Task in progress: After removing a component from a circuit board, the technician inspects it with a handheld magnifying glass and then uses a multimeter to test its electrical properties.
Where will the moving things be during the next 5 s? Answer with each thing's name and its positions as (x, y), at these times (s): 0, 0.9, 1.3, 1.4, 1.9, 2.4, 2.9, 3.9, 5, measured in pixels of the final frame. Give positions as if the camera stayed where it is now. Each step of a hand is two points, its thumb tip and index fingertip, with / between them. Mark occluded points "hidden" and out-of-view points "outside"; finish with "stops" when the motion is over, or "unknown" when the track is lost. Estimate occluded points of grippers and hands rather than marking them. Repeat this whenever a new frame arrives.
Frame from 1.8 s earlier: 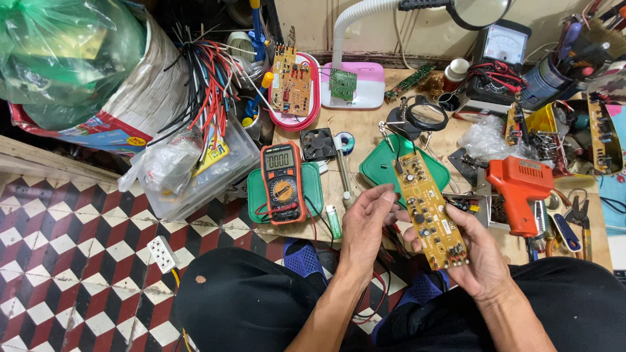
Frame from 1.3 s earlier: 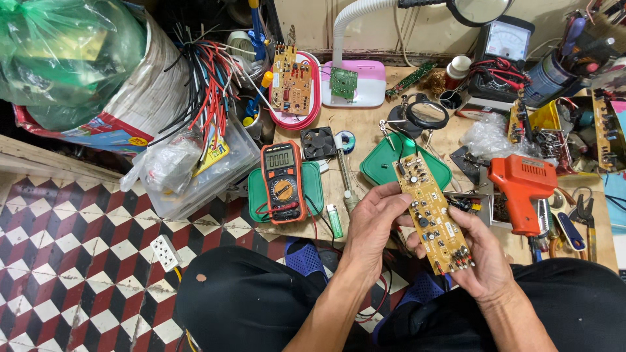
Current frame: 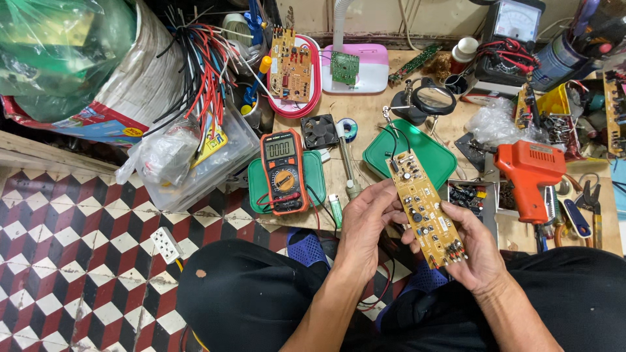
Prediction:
long yellow and green circuit board: (426, 209) (429, 210) (429, 211) (427, 211) (424, 210) (423, 209) (424, 213) (427, 220) (420, 223)
left hand: (394, 188)/(398, 184) (403, 194)/(403, 185) (405, 195)/(404, 185) (403, 195)/(402, 187) (397, 197)/(397, 193) (393, 198)/(398, 191) (395, 203)/(397, 196) (397, 209)/(399, 203) (386, 200)/(377, 190)
right hand: (446, 205)/(410, 207) (450, 205)/(414, 207) (449, 206)/(414, 207) (449, 206)/(413, 207) (447, 211)/(415, 204) (445, 214)/(413, 206) (446, 215)/(413, 208) (449, 216)/(419, 211) (436, 222)/(410, 222)

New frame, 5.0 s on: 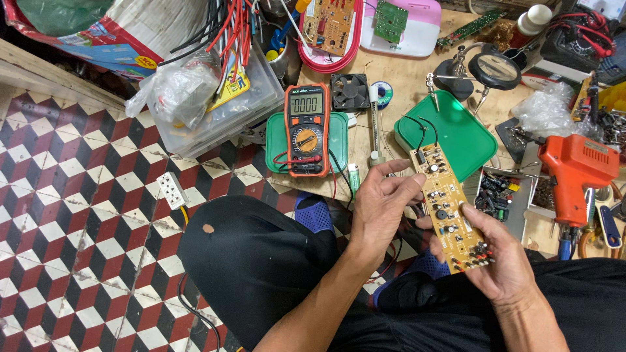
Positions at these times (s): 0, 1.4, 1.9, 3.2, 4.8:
long yellow and green circuit board: (450, 208) (457, 208) (463, 196) outside (555, 54)
left hand: (421, 177)/(410, 166) (423, 179)/(411, 174) (419, 170)/(414, 169) (365, 128)/(354, 118) (508, 31)/(520, 7)
right hand: (467, 209)/(434, 206) (459, 214)/(426, 224) (460, 208)/(426, 223) (486, 158)/(510, 127) unknown

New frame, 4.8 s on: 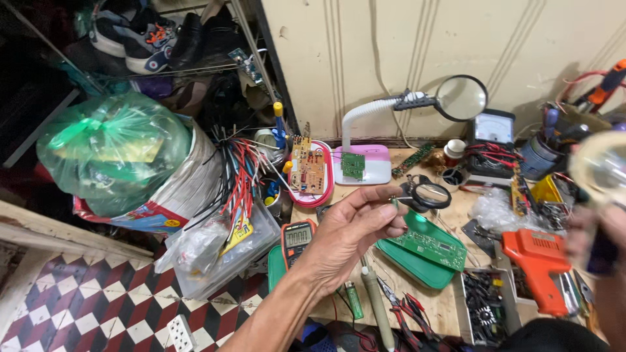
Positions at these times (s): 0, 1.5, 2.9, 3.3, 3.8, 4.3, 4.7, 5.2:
handheld magnifying glass with blue handle: hidden (428, 196) (420, 200) (417, 201) stops
small teal capacitor: (393, 200) (385, 186) (382, 186) stops
left hand: (393, 210)/(401, 191) (379, 187)/(380, 182) (375, 187)/(377, 185) (374, 185)/(375, 189) stops

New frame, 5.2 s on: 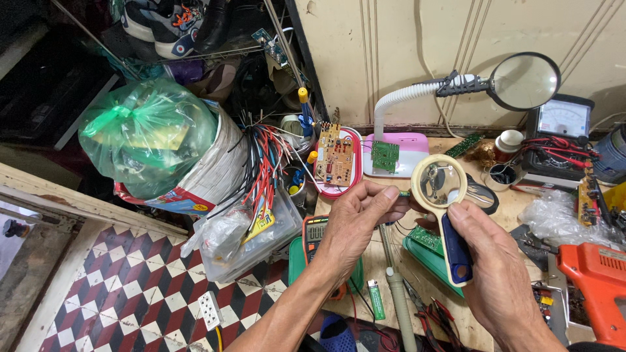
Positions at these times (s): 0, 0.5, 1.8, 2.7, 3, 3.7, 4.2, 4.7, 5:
handheld magnifying glass with blue handle: (446, 210) (446, 212) (444, 214) (436, 219) (436, 219) (437, 220) (469, 213) outside outside
left hand: (394, 191)/(397, 197) (393, 191)/(395, 198) (391, 192)/(394, 196) (390, 187)/(398, 193) (393, 187)/(404, 191) (395, 190)/(407, 197) (400, 191)/(402, 193) (401, 229)/(402, 224) (458, 260)/(467, 240)
right hand: (453, 209)/(432, 203) (453, 210)/(432, 200) (451, 212)/(431, 204) (441, 218)/(424, 203) (443, 218)/(423, 206) (442, 221)/(420, 205) (476, 207)/(445, 192) outside outside

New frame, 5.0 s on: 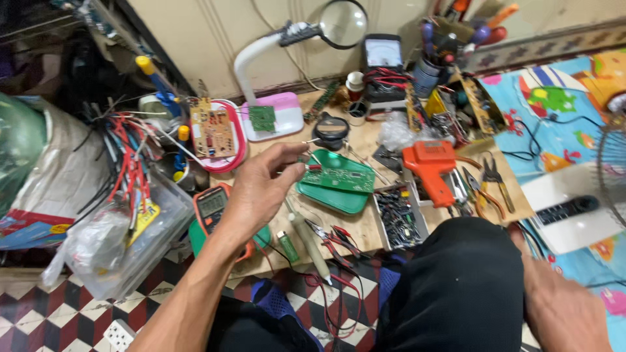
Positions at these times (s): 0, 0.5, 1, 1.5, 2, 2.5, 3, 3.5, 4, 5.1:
handheld magnifying glass with blue handle: (526, 218) (493, 180) hidden hidden hidden hidden hidden hidden hidden hidden
orange digital multimeter: (215, 215) (215, 215) (215, 215) (215, 215) (214, 230) (216, 226) stops
left hand: (304, 168)/(308, 150) (237, 245)/(227, 224) (130, 286)/(116, 275) (193, 271)/(184, 257) (207, 248)/(195, 241) (211, 238)/(206, 248) (213, 237)/(213, 247) (210, 237)/(209, 245) (213, 239)/(204, 241) (308, 281)/(297, 285)
right hand: (519, 287)/(516, 245) (490, 185)/(488, 196) (411, 192)/(410, 181) (204, 243)/(206, 255) (246, 238)/(242, 241) (234, 241)/(240, 253) (237, 245)/(245, 257) (251, 243)/(253, 255) (245, 253)/(245, 254) (332, 286)/(337, 281)

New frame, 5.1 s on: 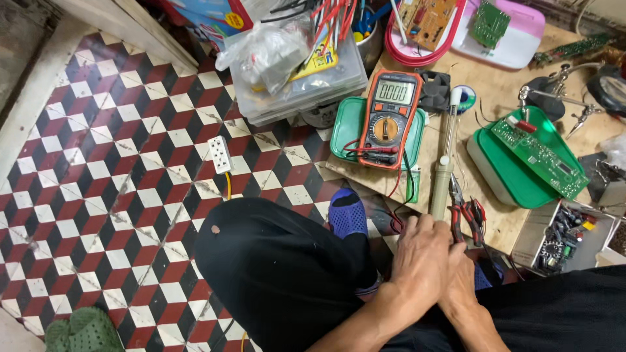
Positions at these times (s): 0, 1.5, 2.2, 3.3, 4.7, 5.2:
red and black multimeter probes: hidden (421, 245) (433, 240) (489, 242) (469, 250) (469, 250)
left hand: (464, 246)/(444, 239) (441, 244)/(422, 247) (440, 276)/(437, 279) (457, 224)/(454, 220) (452, 218)/(454, 210) (455, 222)/(455, 206)
right hand: (440, 254)/(443, 251) (497, 251)/(495, 240) (428, 252)/(432, 255) (494, 228)/(481, 214) (466, 242)/(462, 233) (464, 241)/(461, 235)

